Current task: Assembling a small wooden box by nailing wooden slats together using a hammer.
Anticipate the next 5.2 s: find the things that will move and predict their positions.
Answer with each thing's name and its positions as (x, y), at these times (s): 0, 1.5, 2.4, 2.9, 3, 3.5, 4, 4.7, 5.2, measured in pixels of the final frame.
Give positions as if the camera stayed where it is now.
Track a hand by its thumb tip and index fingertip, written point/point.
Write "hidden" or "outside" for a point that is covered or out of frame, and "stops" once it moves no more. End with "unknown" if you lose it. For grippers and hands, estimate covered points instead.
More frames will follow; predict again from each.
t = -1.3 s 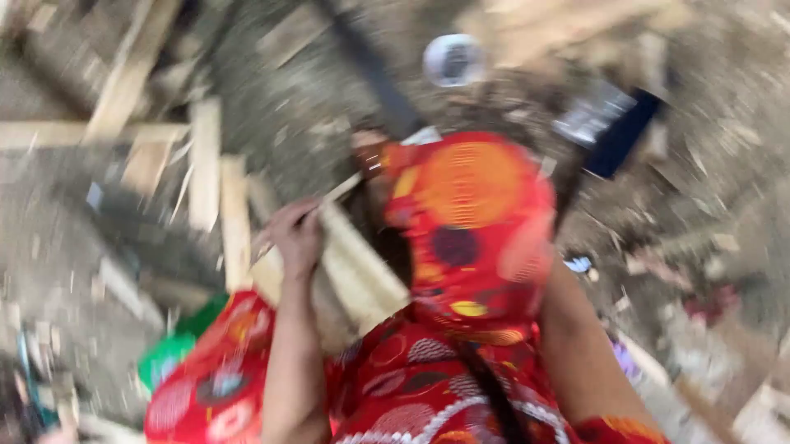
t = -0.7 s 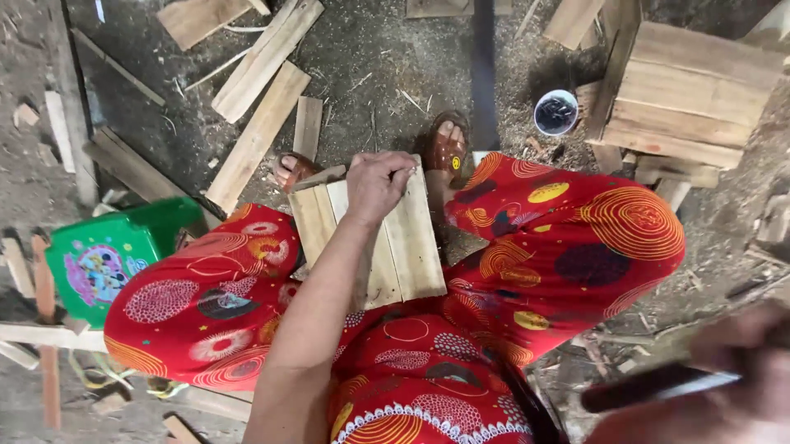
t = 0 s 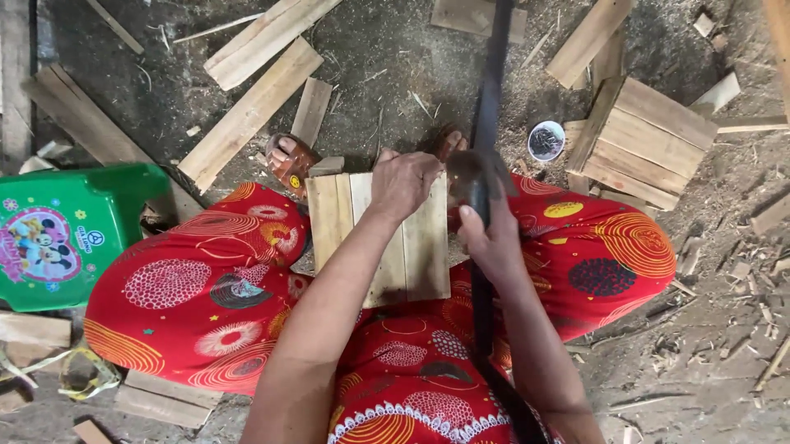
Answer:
black claw hammer: (479, 222) (468, 220) (480, 228) (476, 224) (501, 226) (486, 223) stops
left hand: (437, 167)/(434, 180) (432, 176)/(435, 169) (439, 199)/(432, 162) (439, 196)/(433, 166) (438, 196)/(432, 162) (439, 167)/(447, 157) (437, 170)/(444, 166) (438, 165)/(445, 161) (444, 182)/(433, 160)
right hand: (465, 208)/(486, 161) (455, 198)/(464, 167) (457, 220)/(472, 184) (466, 221)/(477, 191) (479, 227)/(483, 231) (474, 213)/(488, 176) (473, 212)/(490, 170) (471, 227)/(488, 191) (464, 223)/(485, 188)

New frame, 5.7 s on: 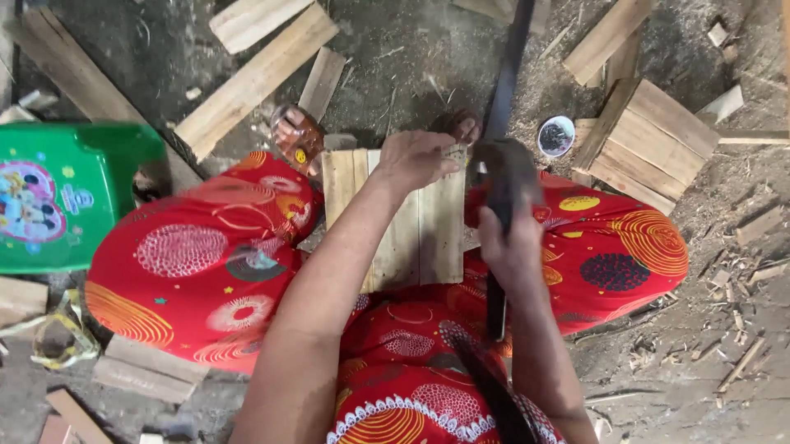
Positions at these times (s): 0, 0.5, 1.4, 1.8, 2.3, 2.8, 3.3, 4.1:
small slatted wooden box: (395, 218) (400, 213) (391, 190) (392, 176) (387, 188) (378, 193) (377, 191) (381, 186)
black claw hammer: (504, 210) (519, 206) (509, 226) (530, 227) (471, 202) (523, 203) (532, 194) (490, 161)
left hand: (459, 146)/(454, 141) (412, 145)/(407, 100) (347, 152)/(340, 123) (345, 144)/(336, 118) (341, 127)/(329, 108) (337, 121)/(330, 110) (335, 122)/(330, 109) (339, 116)/(334, 105)
right hand: (479, 212)/(491, 195) (502, 200)/(535, 158) (500, 220)/(531, 171) (521, 233)/(548, 192) (465, 190)/(479, 161) (506, 220)/(540, 185) (509, 216)/(529, 206) (497, 185)/(507, 144)

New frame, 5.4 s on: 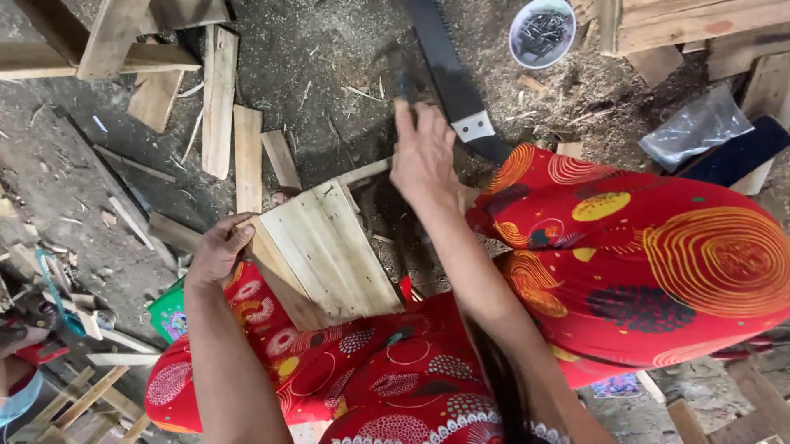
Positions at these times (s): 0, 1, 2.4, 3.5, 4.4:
small slatted wooden box: (323, 253) (329, 261) (328, 260) (355, 244) (347, 248)
black claw hammer: (407, 99) (372, 109) (413, 236) (400, 234) (393, 212)
left hand: (251, 226)/(248, 216) (344, 190)/(338, 163) (350, 184)/(349, 175) (386, 208)/(371, 179) (366, 209)/(359, 176)
right hand: (398, 150)/(398, 102) (352, 181)/(337, 170) (399, 274)/(407, 222) (400, 283)/(384, 245) (391, 265)/(377, 223)

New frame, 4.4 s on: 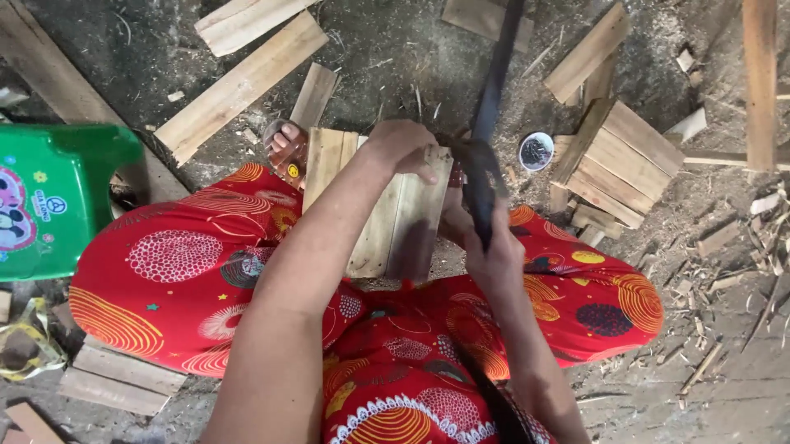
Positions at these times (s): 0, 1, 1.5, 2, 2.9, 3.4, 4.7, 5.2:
small slatted wooden box: (377, 206) (378, 201) (375, 204) (368, 207) (414, 198) (408, 196) (339, 197) (369, 216)
black claw hammer: (479, 195) (494, 211) (472, 192) (557, 219) (618, 245) (610, 235) (511, 281) hidden
left hand: (439, 182)/(433, 155) (437, 179)/(430, 148) (435, 176)/(431, 169) (445, 165)/(446, 161) (433, 200)/(443, 180) (435, 183)/(406, 170) (288, 118)/(290, 108) (305, 156)/(307, 133)
right hand: (464, 233)/(488, 195) (480, 249)/(494, 246) (465, 225)/(481, 188) (540, 237)/(580, 189) (593, 279)/(637, 248) (591, 267)/(628, 235) (497, 290)/(513, 288) (560, 307)/(570, 290)

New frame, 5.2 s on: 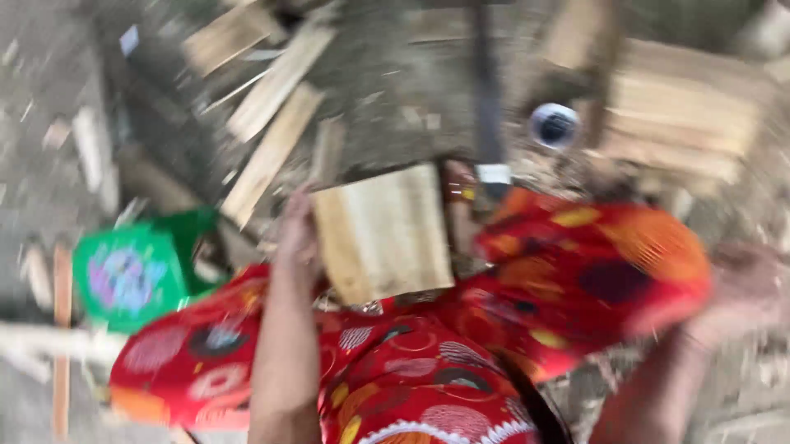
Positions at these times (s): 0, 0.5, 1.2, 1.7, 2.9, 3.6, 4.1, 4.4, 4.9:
small slatted wooden box: (383, 234) (363, 242) (365, 236) (348, 202) (333, 192) (345, 205) (372, 222) (360, 216) (365, 212)
left hand: (313, 195)/(314, 177) (319, 212)/(326, 195) (330, 210)/(322, 194) (381, 142)/(385, 127) (375, 168)/(379, 155) (372, 145)/(375, 142) (371, 151)/(378, 146) (369, 148)/(380, 138) (381, 141)/(394, 139)
right hand: (639, 295)/(650, 273) (354, 212)/(351, 198) (347, 203)/(342, 192) (385, 169)/(392, 150) (373, 192)/(379, 182) (419, 223)/(411, 217) (429, 239)/(424, 220) (404, 249)/(400, 229) (408, 246)/(403, 227)

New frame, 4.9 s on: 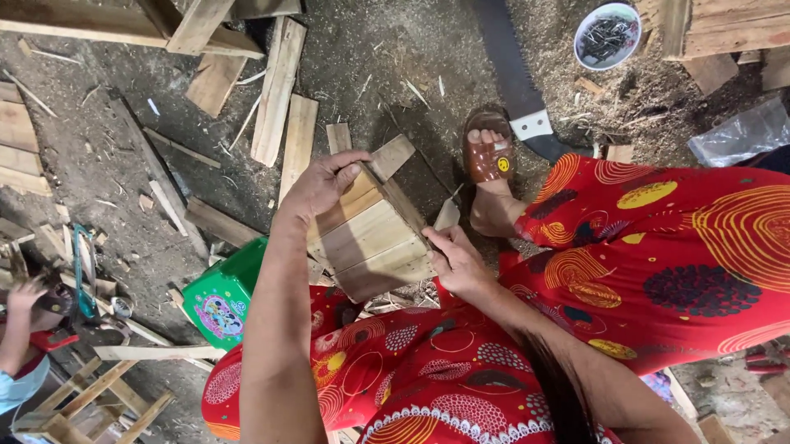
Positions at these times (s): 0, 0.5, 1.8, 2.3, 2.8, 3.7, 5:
small slatted wooden box: (370, 237) (372, 244) (403, 270) (402, 267) (402, 265) (408, 279) (413, 280)
left hand: (359, 164)/(374, 153) (347, 172)/(360, 167) (331, 235)/(341, 237) (331, 232)/(340, 230) (332, 230)/(340, 227) (337, 232)/(346, 223) (346, 232)/(344, 227)
right hand: (431, 253)/(423, 231) (430, 257)/(423, 232) (485, 95)/(481, 76) (621, 36)/(622, 28) (615, 28)/(619, 23) (356, 236)/(352, 229) (337, 238)/(336, 240)

